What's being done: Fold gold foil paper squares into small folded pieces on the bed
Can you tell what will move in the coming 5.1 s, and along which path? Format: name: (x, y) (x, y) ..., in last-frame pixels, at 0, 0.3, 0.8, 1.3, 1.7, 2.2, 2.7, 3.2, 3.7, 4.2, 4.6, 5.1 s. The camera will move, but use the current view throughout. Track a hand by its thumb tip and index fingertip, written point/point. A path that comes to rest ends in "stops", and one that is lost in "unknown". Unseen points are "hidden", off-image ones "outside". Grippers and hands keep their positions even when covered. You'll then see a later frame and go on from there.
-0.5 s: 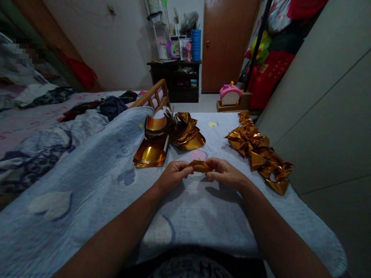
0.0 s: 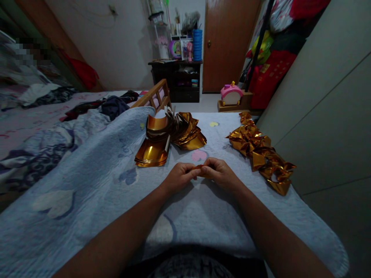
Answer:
left hand: (201, 172)/(199, 178) (198, 170)/(197, 178) (196, 166)/(193, 176) (197, 166)/(194, 172) (197, 166)/(195, 171) (198, 167)/(194, 173) (196, 166)/(192, 172) (197, 168)/(191, 175) (195, 164)/(189, 172) (194, 165)/(195, 155) (196, 167)/(200, 163) (193, 171)/(199, 166)
right hand: (201, 168)/(205, 172) (203, 172)/(201, 171) (203, 168)/(203, 173) (202, 171)/(207, 175) (207, 164)/(208, 173) (203, 171)/(207, 175) (206, 173)/(204, 175) (203, 172)/(202, 173) (208, 171)/(203, 160) (204, 169)/(203, 162) (203, 168)/(202, 165) (203, 169)/(201, 169)

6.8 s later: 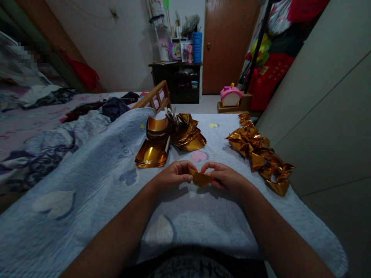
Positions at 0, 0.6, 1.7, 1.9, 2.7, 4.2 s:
small folded gold foil piece: (201, 179) (201, 167) stops
left hand: (195, 180)/(196, 174) (191, 168)/(192, 165) (190, 166)/(191, 166) (191, 167)/(191, 167) (191, 166)/(190, 167) (189, 166)/(193, 168)
right hand: (205, 175)/(202, 174) (209, 173)/(206, 168) (210, 170)/(210, 170) (210, 171)/(211, 171) (211, 169)/(211, 169) (211, 162)/(209, 161)

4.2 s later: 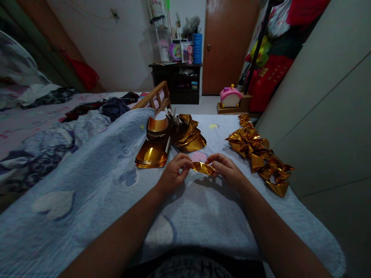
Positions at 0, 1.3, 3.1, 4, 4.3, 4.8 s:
small folded gold foil piece: (202, 168) (200, 169) (234, 138) (225, 140) stops
gold foil square with white back: (154, 153) (154, 153) (154, 153) (153, 152) (154, 151) (162, 144)
left hand: (189, 167)/(193, 169) (192, 166)/(195, 167) (192, 168)/(195, 165) (173, 156)/(173, 150) (175, 159)/(173, 151) (170, 153)/(166, 144)
right hand: (211, 163)/(209, 162) (207, 170)/(209, 170) (240, 144)/(240, 144) (237, 148)/(234, 146) stops

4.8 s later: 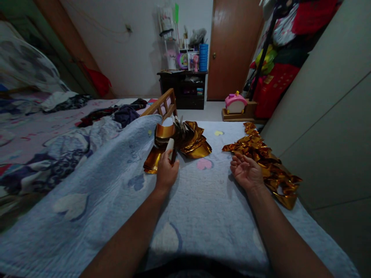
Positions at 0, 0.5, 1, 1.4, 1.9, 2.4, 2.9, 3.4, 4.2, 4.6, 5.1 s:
gold foil square with white back: (169, 151) (191, 157) (201, 187) (206, 177) (208, 177) (204, 175) (204, 178) (203, 182) stops
left hand: (177, 160)/(173, 150) (186, 166)/(189, 162) (198, 174)/(198, 166) (200, 175)/(197, 159) (200, 179)/(202, 161) (194, 179)/(198, 161) (196, 181)/(201, 164) (196, 170)/(198, 168) (197, 181)/(199, 179) (194, 180)/(195, 178) (198, 179)/(197, 174)
right hand: (243, 157)/(240, 154) (242, 158)/(240, 153) (240, 157)/(237, 154) (223, 163)/(219, 161) (214, 177)/(213, 173) (222, 184)/(210, 174) (216, 184)/(210, 183) (213, 182)/(209, 187) (213, 182)/(211, 181) (214, 178)/(212, 172) (214, 178)/(211, 172)

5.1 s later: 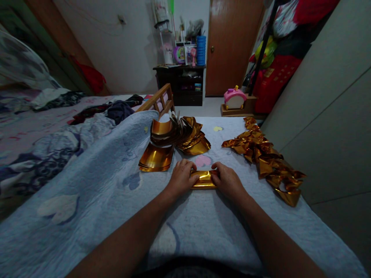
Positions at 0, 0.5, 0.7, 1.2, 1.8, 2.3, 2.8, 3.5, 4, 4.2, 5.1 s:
left hand: (196, 176)/(196, 172) (196, 176)/(196, 173) (196, 176)/(197, 173) (203, 175)/(200, 171) (201, 172)/(198, 173) (198, 169)/(197, 170) (197, 168)/(196, 170) (196, 173)/(196, 177) (193, 176)/(194, 179) (194, 175)/(195, 175) (202, 186)/(200, 182)
right hand: (214, 175)/(211, 169) (214, 175)/(211, 171) (214, 175)/(210, 168) (213, 174)/(216, 176) (213, 173)/(215, 172) (213, 173)/(218, 176) (213, 172)/(218, 176) (215, 174)/(215, 176) (214, 174)/(211, 169) (214, 174)/(212, 170) (210, 176)/(207, 178)

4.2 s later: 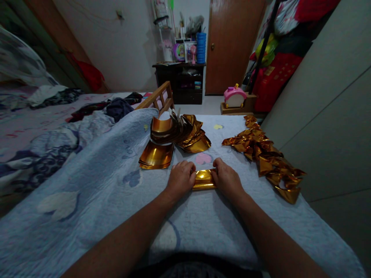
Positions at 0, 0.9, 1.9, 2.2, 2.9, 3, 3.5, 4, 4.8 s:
left hand: (194, 173)/(195, 172) (202, 184)/(200, 179) (202, 196)/(200, 179) (203, 197)/(200, 179) (202, 196)/(200, 180) (202, 196)/(200, 179) (201, 198)/(200, 179) (201, 177)/(200, 179) (198, 166)/(197, 171)
right hand: (214, 171)/(212, 167) (210, 174)/(207, 176) (200, 187)/(206, 177) (202, 188)/(208, 175) (220, 185)/(219, 169) (223, 184)/(220, 169) (211, 191)/(210, 183) (210, 177)/(204, 180) (212, 173)/(212, 174)

